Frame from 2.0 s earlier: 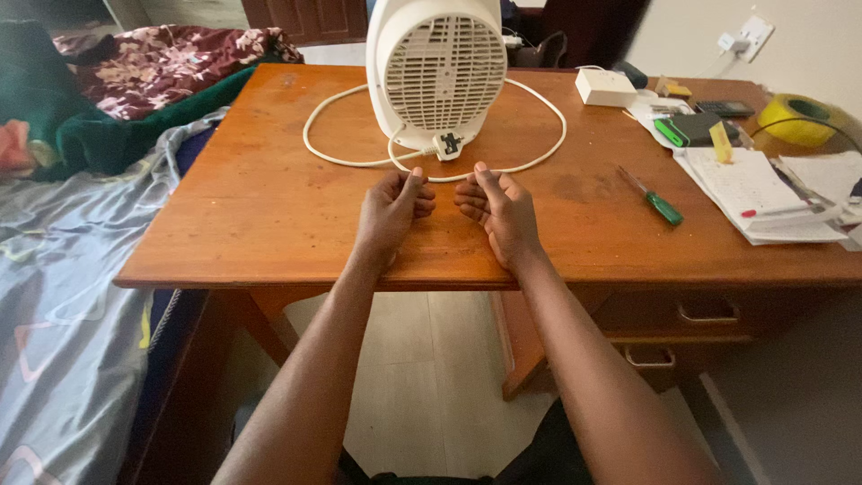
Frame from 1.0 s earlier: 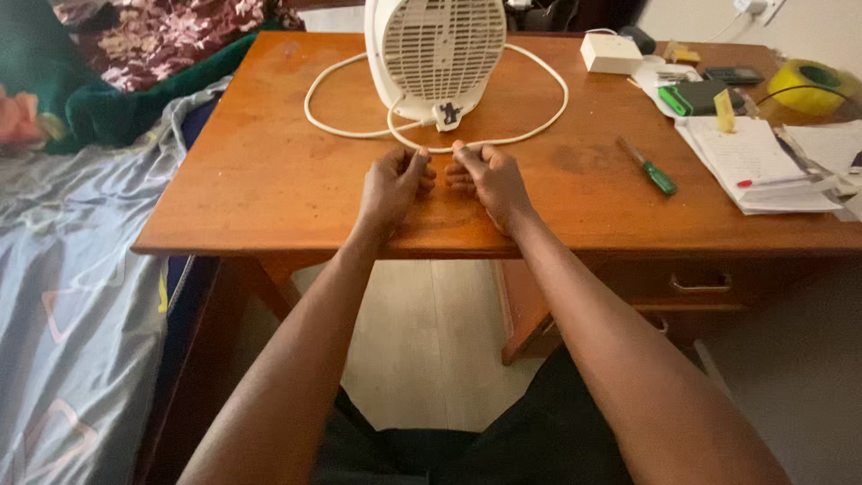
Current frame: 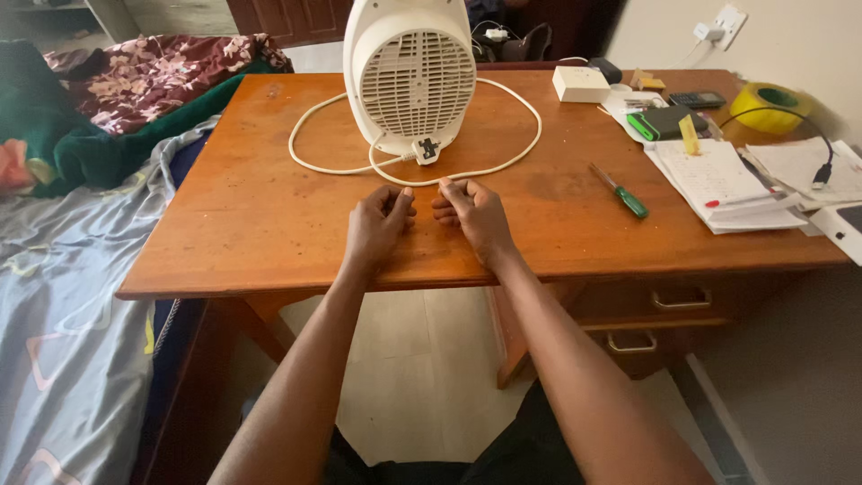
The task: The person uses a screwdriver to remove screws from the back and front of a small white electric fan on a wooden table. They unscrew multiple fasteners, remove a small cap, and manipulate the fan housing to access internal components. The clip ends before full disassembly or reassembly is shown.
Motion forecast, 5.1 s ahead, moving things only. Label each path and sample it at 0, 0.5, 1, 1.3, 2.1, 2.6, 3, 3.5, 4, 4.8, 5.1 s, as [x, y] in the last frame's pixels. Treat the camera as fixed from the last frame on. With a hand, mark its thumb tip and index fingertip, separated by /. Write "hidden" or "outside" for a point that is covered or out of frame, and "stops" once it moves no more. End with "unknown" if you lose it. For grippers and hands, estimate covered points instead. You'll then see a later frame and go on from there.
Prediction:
white electric fan heater: [411, 75] [411, 75] [411, 75] [411, 75] [411, 75] [411, 102] [413, 82] stops
white plug with power cord: [426, 151] [426, 151] [426, 151] [426, 151] [426, 151] [427, 144] [428, 150] [445, 181] [455, 175] [432, 185] [387, 206]
left hand: [411, 189]/[410, 202] [408, 192]/[408, 205] [404, 192]/[407, 205] [410, 194]/[411, 204] [382, 131]/[350, 118] [331, 91]/[329, 81] [347, 93]/[341, 100] [403, 120]/[365, 132] [405, 187]/[367, 161] [354, 221]/[362, 219] [287, 212]/[298, 207]
right hand: [445, 178]/[438, 195] [449, 179]/[441, 193] [446, 185]/[443, 203] [444, 183]/[439, 199] [409, 154]/[447, 122] [404, 148]/[447, 107] [411, 152]/[450, 118] [431, 183]/[450, 176] [449, 192]/[477, 147] [477, 173]/[477, 165] [479, 177]/[481, 169]

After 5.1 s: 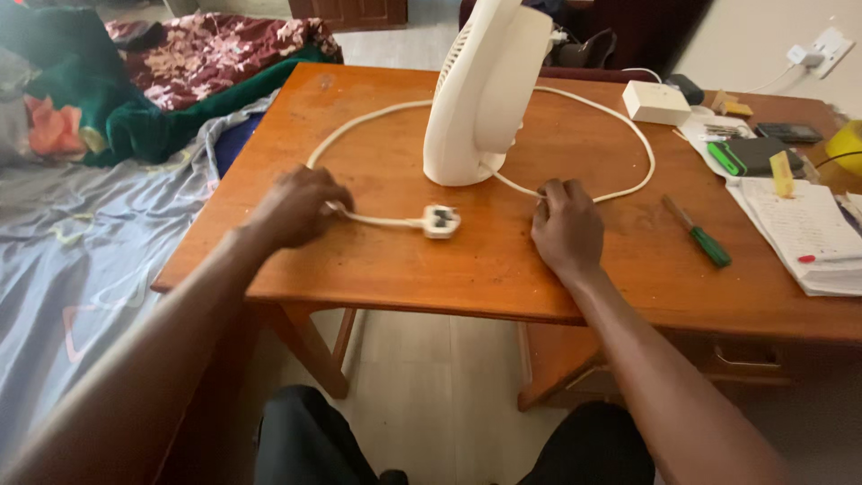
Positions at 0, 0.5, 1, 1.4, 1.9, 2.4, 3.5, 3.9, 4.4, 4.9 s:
white electric fan heater: [485, 89] [485, 89] [515, 70] [508, 83] [494, 106] [483, 99] [487, 108] [485, 91] [481, 96] [483, 99]
white plug with power cord: [439, 221] [370, 214] [426, 213] [424, 207] [362, 183] stops
left hand: [334, 215]/[346, 210] [349, 152]/[350, 131] [467, 118]/[466, 154] [437, 225]/[419, 190] [427, 206]/[402, 155] [449, 182]/[390, 143] [438, 166]/[413, 142] [436, 172]/[412, 155] [436, 170]/[414, 154] [429, 171]/[404, 163]
right hand: [542, 200]/[546, 191] [455, 189]/[488, 157] [462, 162]/[519, 136] [489, 160]/[538, 142] [514, 168]/[542, 142] [525, 173]/[536, 151] [528, 166]/[542, 156] [517, 172]/[537, 154] [512, 174]/[533, 162] [510, 173]/[533, 165]

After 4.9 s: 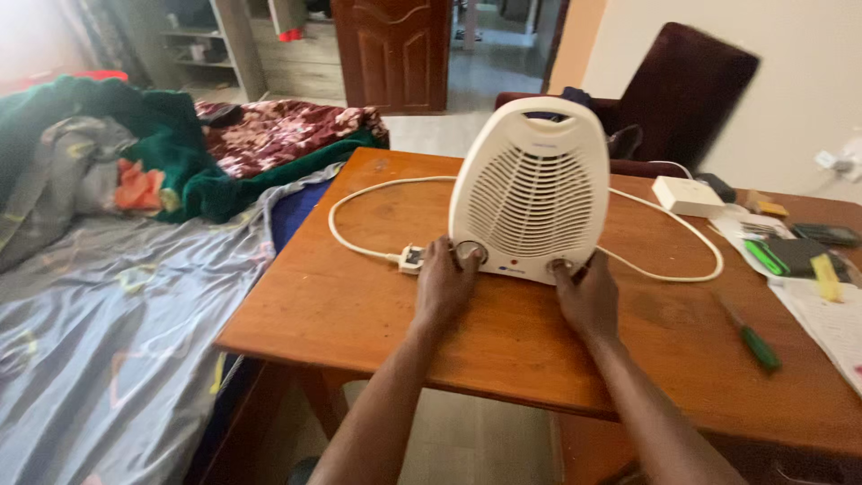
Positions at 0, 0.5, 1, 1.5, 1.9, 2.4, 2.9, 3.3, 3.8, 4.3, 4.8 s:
green-handled screwdriver: [748, 334] [748, 334] [748, 334] [755, 334] [754, 332] [686, 317] [606, 265] [595, 262] [621, 269] [603, 263] [587, 268]
left hand: [476, 253]/[452, 244] [481, 250]/[458, 243] [482, 256]/[454, 249] [479, 256]/[450, 247] [481, 256]/[452, 243] [476, 253]/[445, 240] [483, 265]/[426, 216] [486, 277]/[432, 222] [483, 283]/[431, 222] [511, 295]/[477, 227] [509, 285]/[481, 238]
right hand: [554, 260]/[576, 254] [556, 262]/[585, 250] [575, 328]/[589, 308] [732, 340]/[771, 339] [744, 336]/[763, 348] [669, 299]/[656, 318] [591, 257]/[582, 238] [583, 257]/[583, 236] [598, 269]/[588, 262] [576, 261]/[569, 248] [565, 279]/[551, 256]

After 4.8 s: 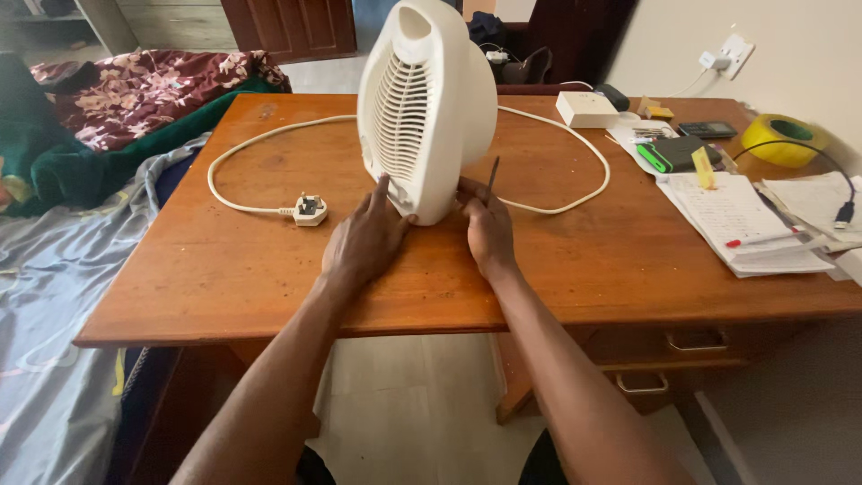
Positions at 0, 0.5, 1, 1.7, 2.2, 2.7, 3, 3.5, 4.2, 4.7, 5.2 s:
white electric fan heater: [424, 112] [427, 126] [425, 112] [409, 108] [413, 106] [407, 123] [402, 166] [398, 110] [419, 94] [438, 99] [412, 84]
green-handled screwdriver: [489, 189] [507, 187] [483, 193] [508, 198] [472, 212] [450, 245] [466, 236] [451, 230] [481, 226] [484, 215] [470, 207]
left hand: [412, 218]/[378, 173] [409, 218]/[376, 179] [427, 207]/[365, 159] [403, 190]/[357, 161] [416, 192]/[361, 173] [415, 194]/[361, 176] [417, 199]/[360, 175] [402, 176]/[352, 166] [414, 157]/[352, 145] [429, 144]/[372, 128] [410, 138]/[360, 130]
right hand: [470, 203]/[455, 182] [484, 197]/[470, 192] [473, 194]/[454, 198] [499, 198]/[484, 199] [460, 206]/[460, 199] [450, 247]/[455, 234] [465, 232]/[471, 234] [449, 226]/[453, 224] [472, 215]/[470, 229] [490, 211]/[476, 214] [480, 204]/[466, 204]

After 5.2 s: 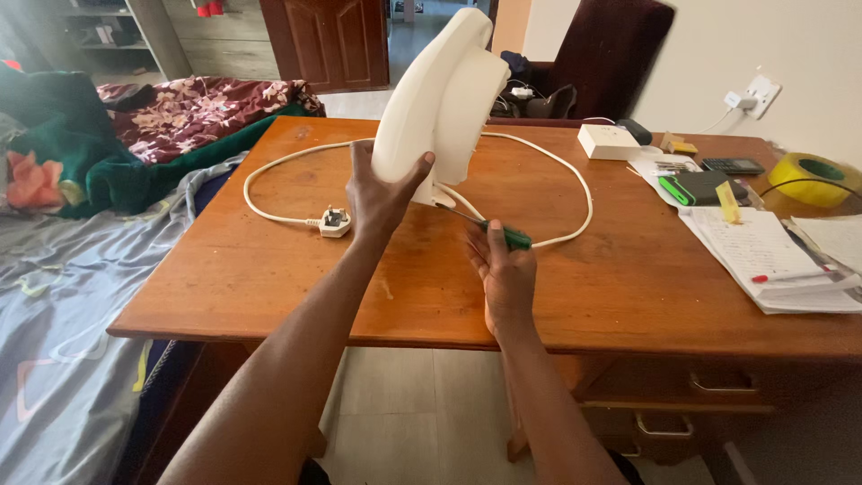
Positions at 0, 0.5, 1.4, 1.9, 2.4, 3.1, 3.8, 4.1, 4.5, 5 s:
white electric fan heater: [436, 110] [432, 110] [410, 122] [408, 122] [415, 137] [421, 143] [424, 134] [427, 149] [417, 161] [418, 138]
green-handled screwdriver: [486, 226] [466, 229] [459, 218] [450, 230] [445, 233] stops
left hand: [432, 160]/[386, 150] [419, 158]/[379, 149] [409, 180]/[370, 185] [408, 186]/[368, 191] [406, 185]/[361, 182] [402, 185]/[365, 176] [402, 190]/[374, 178] [402, 190]/[374, 177] [395, 181]/[370, 174] [395, 182]/[371, 178]
right hand: [496, 225]/[482, 224] [462, 223]/[459, 240] [467, 212]/[465, 214] [463, 220]/[455, 231] [459, 220]/[446, 229] [439, 237]/[441, 227] [431, 233]/[429, 238] [429, 249]/[440, 230] [447, 224]/[442, 236] [433, 235]/[444, 242]

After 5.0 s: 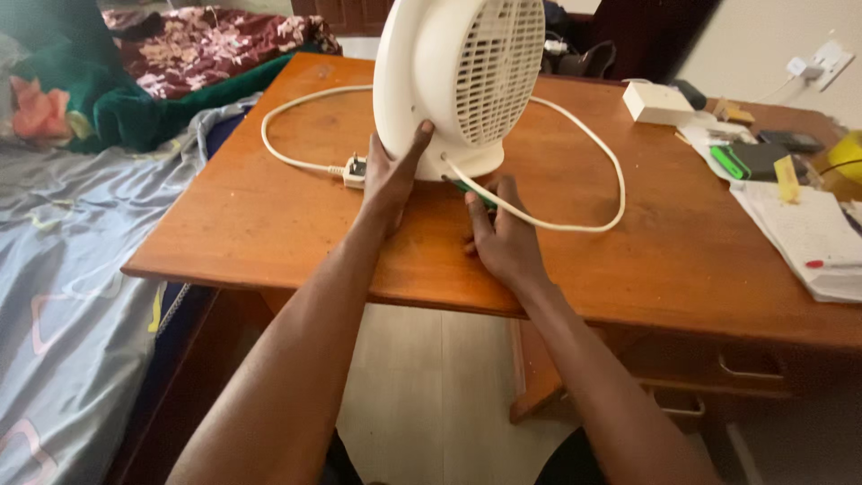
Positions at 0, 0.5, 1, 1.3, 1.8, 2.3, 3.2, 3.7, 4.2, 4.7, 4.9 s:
white electric fan heater: [458, 81] [456, 70] [461, 76] [463, 80] [472, 76] [555, 79] [591, 98] [598, 91] [581, 78] [547, 54] [546, 55]
left hand: [429, 129]/[400, 125] [428, 130]/[402, 130] [434, 135]/[398, 131] [434, 138]/[400, 133] [440, 139]/[405, 130] [499, 132]/[454, 66] [534, 143]/[495, 56] [539, 138]/[499, 52] [529, 125]/[483, 45] [499, 106]/[444, 38] [497, 112]/[442, 48]
right hand: [468, 190]/[478, 200] [470, 194]/[480, 201] [469, 194]/[476, 192] [466, 197]/[471, 190] [466, 199]/[470, 199] [465, 194]/[473, 191] [471, 191]/[482, 186] [479, 186]/[481, 188] [487, 183]/[465, 188] [468, 192]/[472, 188] [470, 189]/[464, 189]

